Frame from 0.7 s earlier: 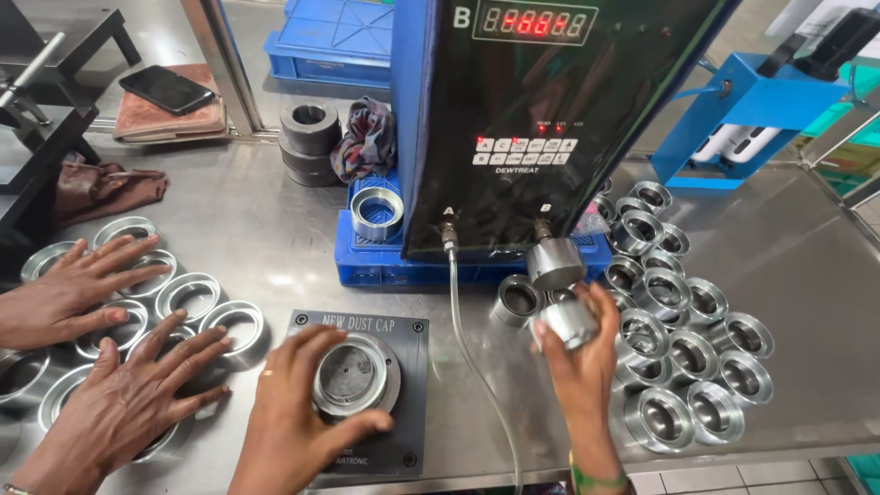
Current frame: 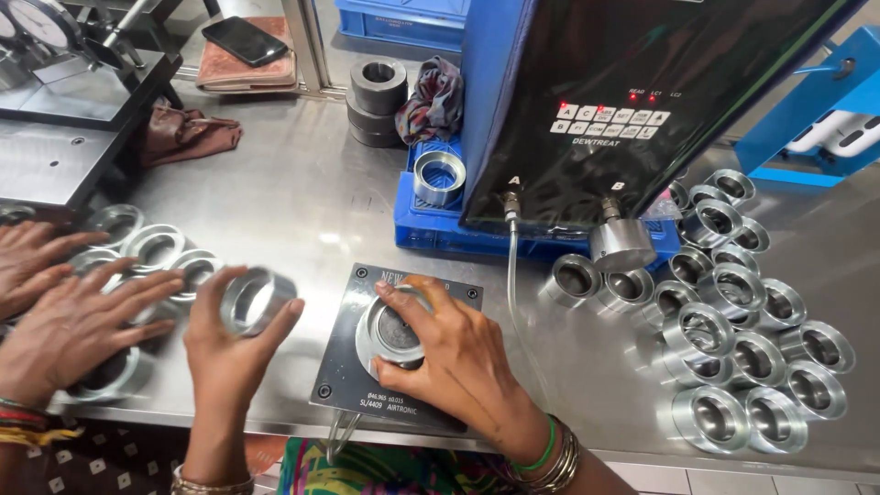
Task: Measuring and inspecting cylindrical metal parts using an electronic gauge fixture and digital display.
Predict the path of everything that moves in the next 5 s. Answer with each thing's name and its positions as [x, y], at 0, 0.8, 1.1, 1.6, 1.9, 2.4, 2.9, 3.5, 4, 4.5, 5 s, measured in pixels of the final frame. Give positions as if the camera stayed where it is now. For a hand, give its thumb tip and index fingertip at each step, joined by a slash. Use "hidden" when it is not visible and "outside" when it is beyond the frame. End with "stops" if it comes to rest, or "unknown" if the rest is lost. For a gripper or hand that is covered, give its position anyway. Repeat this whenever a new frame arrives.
shiny cylindrical metal cap: [257, 301] [201, 286] stops
shiny cylindrical metal cap: [399, 326] [414, 324] [416, 321] [413, 318] [417, 323] [280, 280] [221, 316] [226, 324] stops
shiny cylindrical metal cap: [572, 281] [594, 349] [633, 261] [620, 257] [606, 330] [399, 320] [392, 324] [398, 329] [397, 328] [412, 328] [270, 304]
shiny cylindrical metal cap: [703, 331] [703, 331] [703, 331] [703, 331] [703, 331] [703, 331] [697, 317] [626, 270] [623, 252] [606, 325] [402, 324]
left hand: [301, 306]/[248, 273] [393, 293]/[392, 275] [391, 291]/[390, 279] [390, 292]/[391, 281] [457, 368]/[419, 289] [336, 298]/[279, 248] [262, 316]/[238, 296] [388, 301]/[373, 274] [392, 304]/[378, 277] [450, 364]/[415, 279] [325, 313]/[265, 270]
right hand: [376, 367]/[379, 286] [570, 356]/[603, 319] [605, 268]/[663, 251] [660, 247]/[623, 236] [631, 320]/[613, 296] [379, 364]/[388, 275] [656, 310]/[698, 291] [606, 278]/[651, 260] [637, 252]/[649, 241] [611, 317]/[618, 284] [385, 371]/[387, 288]

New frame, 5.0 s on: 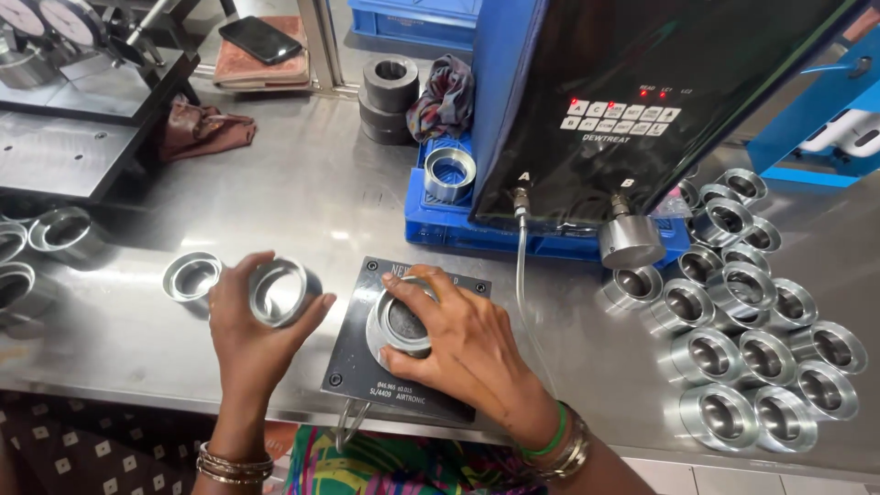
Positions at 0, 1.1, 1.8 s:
shiny cylindrical metal cap: [279, 292] [296, 284] [296, 284]
shiny cylindrical metal cap: [633, 286] [625, 297] [637, 246]
left hand: [333, 302]/[275, 259] [468, 342]/[448, 295] [439, 315]/[431, 289]
right hand: [390, 360]/[394, 279] [603, 304]/[646, 281] [612, 254]/[685, 225]

